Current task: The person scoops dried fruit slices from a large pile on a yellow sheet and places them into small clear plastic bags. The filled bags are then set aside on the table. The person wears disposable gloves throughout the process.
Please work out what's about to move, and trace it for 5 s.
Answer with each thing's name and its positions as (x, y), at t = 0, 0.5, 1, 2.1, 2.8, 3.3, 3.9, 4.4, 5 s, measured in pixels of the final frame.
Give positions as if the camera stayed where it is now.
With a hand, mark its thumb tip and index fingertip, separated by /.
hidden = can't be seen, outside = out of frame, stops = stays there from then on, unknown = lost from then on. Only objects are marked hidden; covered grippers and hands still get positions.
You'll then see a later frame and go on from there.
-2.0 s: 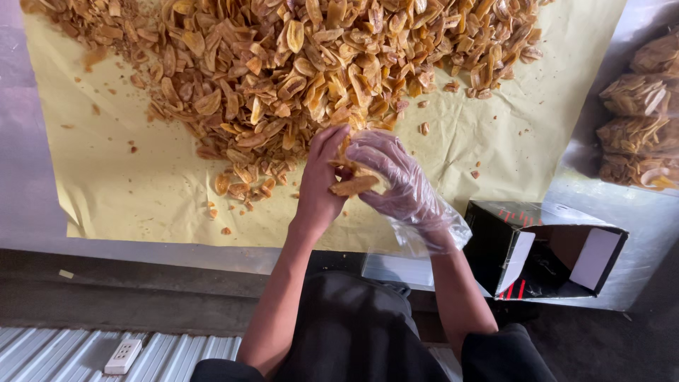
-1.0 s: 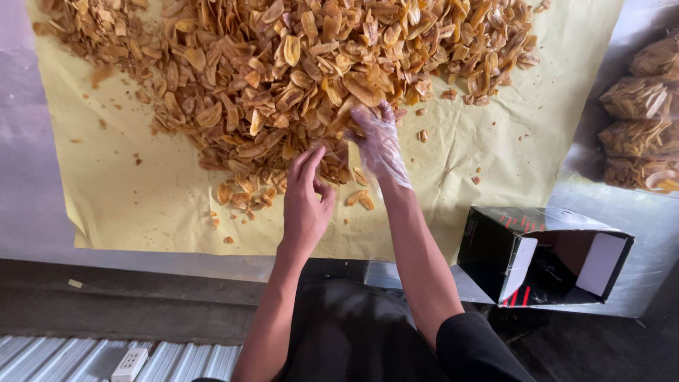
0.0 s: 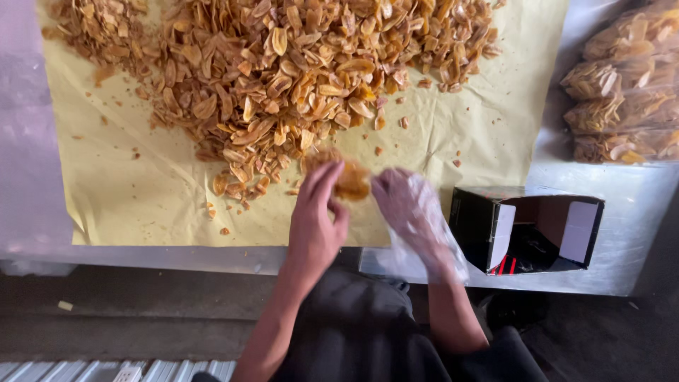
clear plastic bag of fruit slices: (351, 183) (418, 240) (401, 225) (572, 252) (514, 198) (514, 198) (514, 198) (522, 206) (678, 241)
left hand: (338, 198)/(338, 160) (406, 272)/(424, 244) (405, 259)/(427, 245) (608, 301)/(659, 280) (477, 270)/(478, 253) (354, 276)/(353, 269) (347, 279)/(348, 272) (353, 276)/(355, 268) (349, 272)/(349, 264)
right hand: (375, 181)/(385, 186) (464, 267)/(472, 279) (437, 256)/(444, 254) (628, 317)/(629, 322) (543, 297)/(536, 303) (477, 307)/(479, 306) (563, 298)/(555, 291) (564, 256)/(581, 238) outside

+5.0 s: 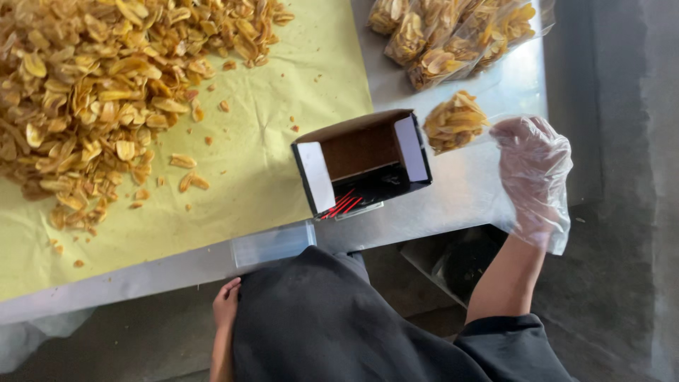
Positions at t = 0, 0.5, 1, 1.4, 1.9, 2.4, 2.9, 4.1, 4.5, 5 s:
clear plastic bag of fruit slices: (456, 122) (540, 92) (532, 7) outside outside hidden hidden hidden hidden hidden
clear plastic bag for fruit slices: hidden hidden hidden hidden hidden hidden (249, 256) (176, 341) (171, 360) (177, 367)
left hand: (237, 278)/(239, 271) (248, 264)/(248, 257) (254, 251)/(254, 248) (247, 257)/(246, 254) (279, 257)/(279, 227) (269, 237)/(274, 231) (261, 256)/(258, 255) (154, 314)/(171, 302) (155, 332)/(169, 316) (157, 330)/(185, 319)
right hand: (500, 125)/(499, 134) (572, 77)/(570, 84) (538, 21)/(537, 21) outside (455, 141)/(451, 135) (337, 244)/(331, 237) (235, 281)/(244, 257) (169, 319)/(175, 315) (161, 333)/(169, 327) (165, 341)/(171, 340)

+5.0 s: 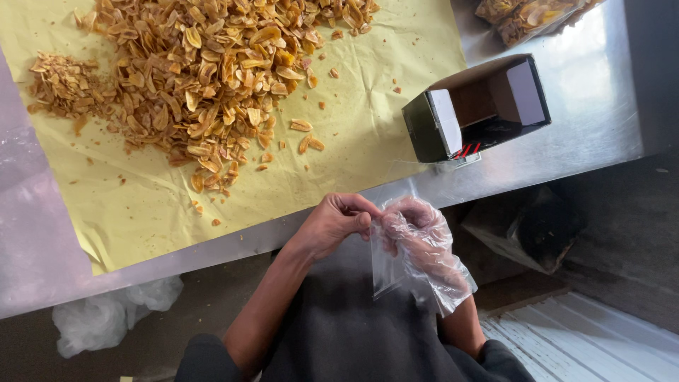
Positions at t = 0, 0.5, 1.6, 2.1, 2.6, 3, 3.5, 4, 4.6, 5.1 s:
clear plastic bag for fruit slices: (392, 246) (391, 244) (397, 241) (393, 239) (394, 245) (376, 254) (394, 234) (385, 191) (379, 183) (375, 172)
left hand: (368, 218)/(378, 216) (372, 219)/(377, 215) (373, 209)/(374, 206) (370, 211)/(372, 205) (374, 224)/(379, 216) (372, 190)/(366, 188) (383, 216)/(379, 201) (359, 199)/(376, 178) (384, 212)/(408, 193) (398, 229)/(406, 216)
right hand: (388, 219)/(388, 221) (387, 222)/(389, 222) (395, 210)/(392, 214) (391, 216)/(387, 216) (388, 221)/(384, 227) (368, 227)/(372, 218) (400, 215)/(396, 209) (401, 199)/(400, 200) (374, 208)/(371, 190) (394, 183)/(393, 146)

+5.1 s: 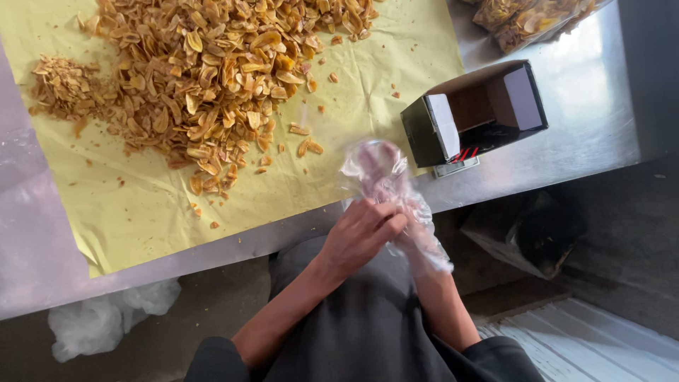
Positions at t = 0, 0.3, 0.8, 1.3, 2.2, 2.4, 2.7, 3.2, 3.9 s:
clear plastic bag for fruit slices: (373, 175) (369, 173) (389, 150) (309, 147) (250, 192) (251, 179) (254, 158) (242, 117) (246, 98)
handful of dried fruit slices: hidden hidden hidden hidden hidden hidden (281, 75) (277, 64) (256, 74)
left hand: (395, 232)/(404, 220) (386, 229)/(395, 223) (371, 210)/(376, 208) (294, 168)/(298, 157) (240, 208)/(234, 188) (240, 193)/(235, 172) (248, 176)/(239, 152) (248, 139)/(230, 110) (250, 105)/(231, 78)
right hand: (392, 186)/(391, 149) (377, 178)/(372, 150) (390, 119)/(384, 104) (309, 165)/(306, 153) (245, 66)/(275, 64) (246, 87)/(286, 78) (261, 85)/(282, 90) (269, 75)/(272, 72) (246, 89)/(250, 62)

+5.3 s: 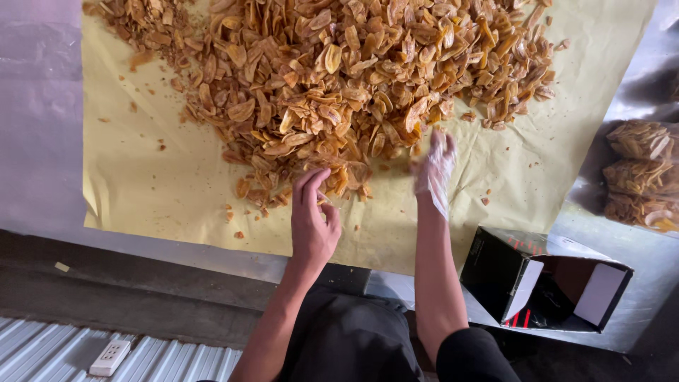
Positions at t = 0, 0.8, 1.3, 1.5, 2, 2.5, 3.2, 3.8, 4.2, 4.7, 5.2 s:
clear plastic bag for fruit slices: (335, 186) (337, 180) (321, 185) (321, 179) (354, 216) (401, 265) (414, 262) (477, 314) (592, 314) (558, 295) (536, 286)
handful of dried fruit slices: hidden (399, 137) (324, 187) hidden hidden hidden hidden hidden hidden hidden hidden
left hand: (322, 204)/(326, 169) (333, 196)/(326, 156) (315, 198)/(304, 160) (310, 202)/(302, 163) (322, 248)/(334, 214) (392, 284)/(422, 264) (407, 292)/(413, 270) (500, 371)/(520, 377) (642, 354)/(666, 364) (596, 321)/(606, 314) (373, 274)/(374, 262)
right hand: (424, 136)/(447, 123) (373, 159)/(409, 122) (315, 200)/(309, 175) (331, 190)/(330, 175) (374, 248)/(383, 258) (426, 300)/(434, 312) (431, 305)/(442, 306) (525, 352)/(537, 351) (625, 361)/(634, 361) (551, 372)/(555, 373) (453, 378)/(463, 372)

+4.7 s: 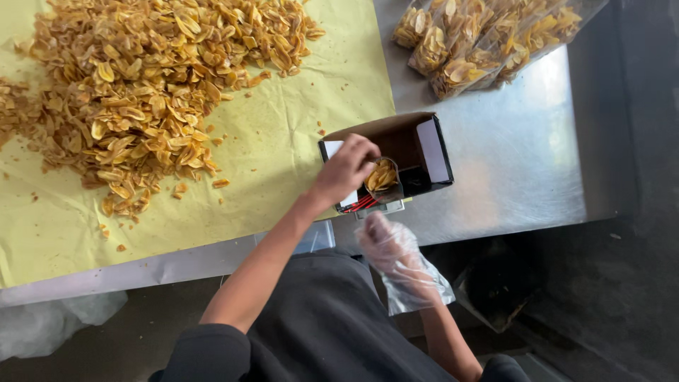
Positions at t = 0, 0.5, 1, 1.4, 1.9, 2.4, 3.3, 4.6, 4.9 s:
clear plastic bag for fruit slices: (382, 177) (357, 178) stops
few dried fruit slices: hidden hidden hidden hidden (195, 153) (253, 141) (358, 169) hidden hidden
left hand: (374, 167)/(372, 154) (232, 237)/(231, 227) (191, 283)/(195, 278) (164, 325)/(170, 320) (169, 333)/(176, 332) (182, 287)/(189, 284) (187, 279)/(194, 278) (188, 284)/(195, 283) (182, 289)/(189, 288)
right hand: (364, 231)/(366, 230) (266, 271)/(276, 263) (194, 247)/(203, 237) (200, 205)/(214, 169) (190, 159)/(197, 154) (245, 151)/(252, 145) (357, 173)/(364, 172) (356, 175)/(364, 173) (276, 180)/(276, 175)

